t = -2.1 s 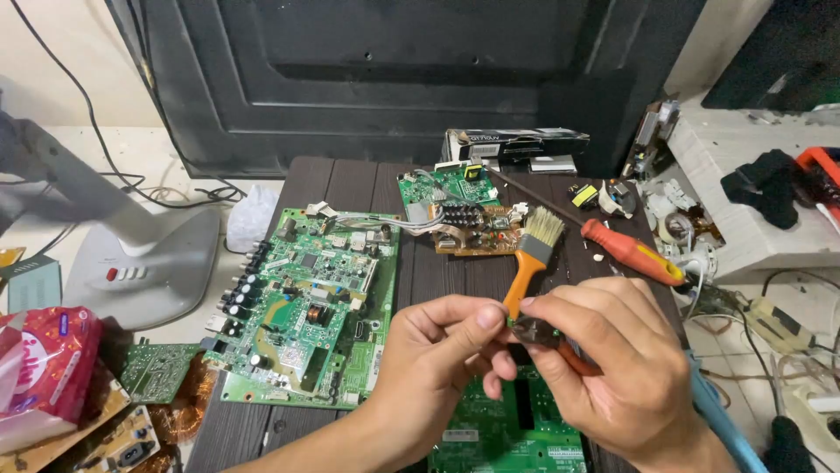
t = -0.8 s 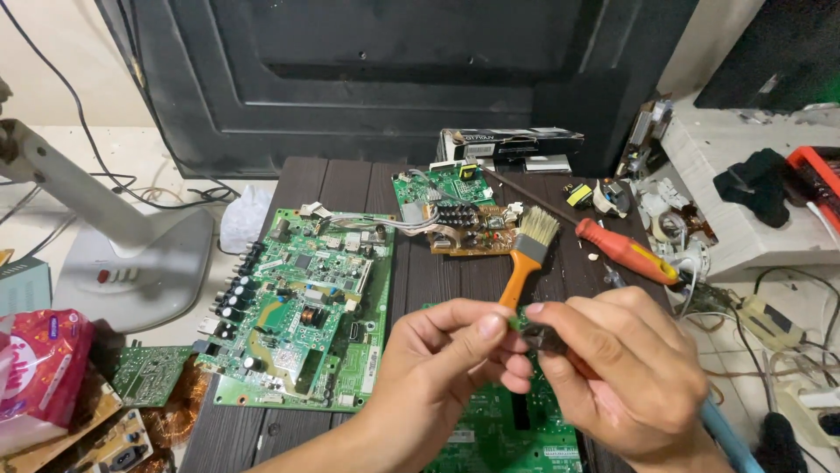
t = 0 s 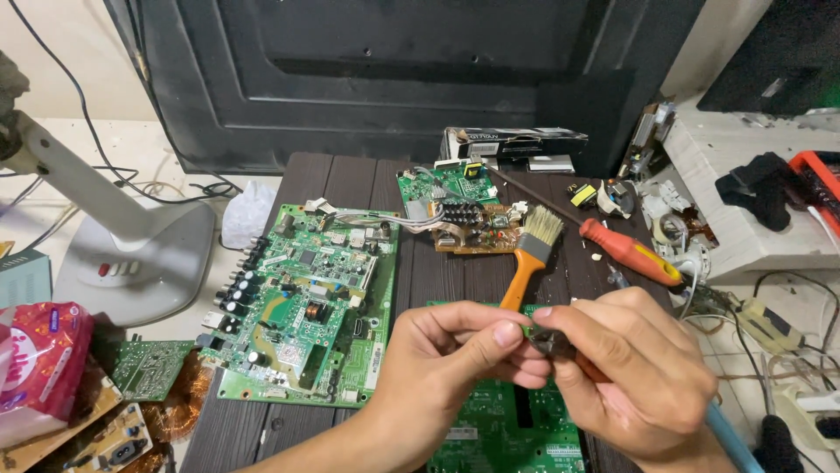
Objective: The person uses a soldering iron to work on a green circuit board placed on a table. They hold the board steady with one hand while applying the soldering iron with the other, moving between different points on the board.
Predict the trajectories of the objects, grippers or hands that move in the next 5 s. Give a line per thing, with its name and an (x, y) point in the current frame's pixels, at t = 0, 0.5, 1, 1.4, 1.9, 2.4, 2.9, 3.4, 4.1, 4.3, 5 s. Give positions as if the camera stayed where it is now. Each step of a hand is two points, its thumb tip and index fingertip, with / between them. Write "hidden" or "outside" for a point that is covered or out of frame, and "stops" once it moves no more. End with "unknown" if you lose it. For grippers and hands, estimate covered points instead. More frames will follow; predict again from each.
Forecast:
red-handled cutting pliers: (575, 355) (584, 334) (570, 319) (477, 307) (448, 302) (448, 302) (461, 274) (473, 207) stops
orange-handled paintbrush: (528, 263) (528, 263) (528, 263) (528, 263) (519, 279) (493, 213) (495, 243) (512, 261) stops
light blue soldering iron: (718, 423) (718, 423) (718, 423) (718, 423) (718, 423) hidden hidden hidden (691, 384) (690, 382) (787, 375)
tiny green circuit board piece: (529, 331) (507, 303) hidden hidden hidden hidden hidden hidden hidden hidden hidden
left hand: (516, 333)/(535, 330) (499, 310)/(508, 296) (463, 265)/(468, 256) (453, 292)/(463, 295) (431, 263)/(444, 271) (434, 262)/(436, 259) (420, 256)/(429, 257) (459, 269)/(459, 266) (485, 314)/(489, 314) (488, 314)/(491, 312) (513, 353)/(517, 336)
right hand: (560, 350)/(546, 310) (559, 309)/(559, 286) (562, 340)/(583, 283) (449, 306)/(454, 286) (536, 325)/(507, 308) (474, 241)/(474, 221) (480, 264)/(474, 277) (495, 238)/(489, 232) (697, 411)/(723, 404) (699, 411)/(718, 407) outside/(795, 402)

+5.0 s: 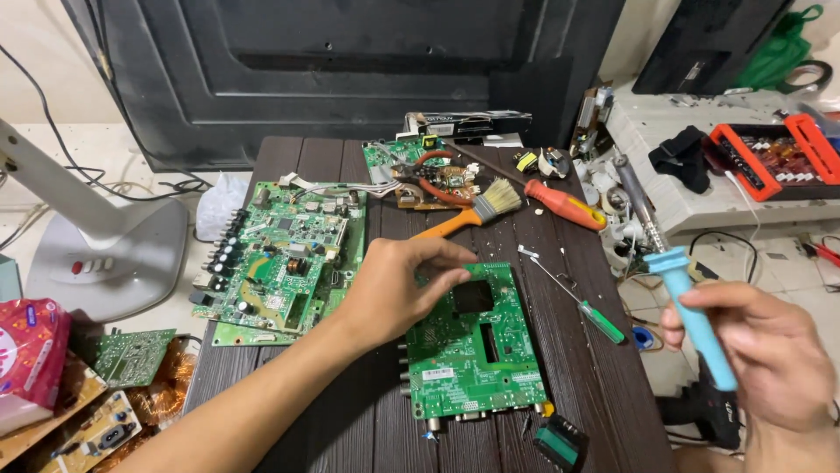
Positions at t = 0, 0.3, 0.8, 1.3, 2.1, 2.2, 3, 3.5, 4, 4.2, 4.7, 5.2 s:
light blue soldering iron: (673, 271) (687, 277) (674, 249) (630, 247) (605, 274) (596, 284) (572, 289) stops
left hand: (469, 278)/(473, 265) (461, 274)/(468, 267) (450, 275)/(458, 267) (438, 286)/(440, 285) stops
right hand: (720, 334)/(688, 300) (715, 375)/(728, 303) (744, 276)/(702, 246) (688, 240)/(655, 246) (646, 259)/(617, 271) (629, 266)/(606, 276) (598, 269)/(581, 281) stops

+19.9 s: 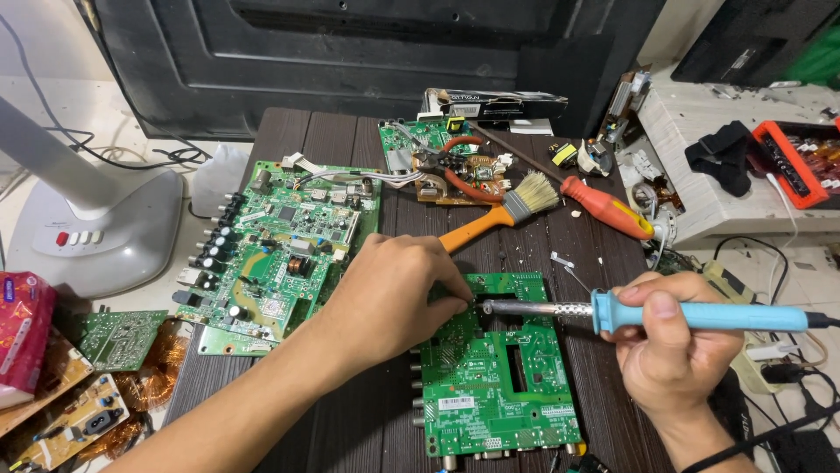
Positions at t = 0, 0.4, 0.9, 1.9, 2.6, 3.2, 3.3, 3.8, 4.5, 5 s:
light blue soldering iron: (618, 313) (620, 313) (620, 313) (640, 305) (688, 287) (680, 295) (672, 301) (645, 303) (634, 306) (664, 293)
left hand: (458, 305)/(465, 303) (458, 305)/(465, 303) (458, 305)/(464, 303) (460, 304)/(466, 301) (460, 247)/(450, 241) (465, 313)/(466, 298) (466, 314)/(466, 301) (466, 311)/(461, 302) (450, 281)/(449, 271) (453, 285)/(452, 273)
right hand: (655, 294)/(632, 304) (657, 295)/(633, 305) (655, 294)/(636, 303) (683, 288)/(657, 299) (736, 287)/(710, 289) (723, 294)/(697, 289) (716, 297)/(689, 295) (682, 292)/(653, 290) (671, 295)/(640, 292) (713, 287)/(682, 288)

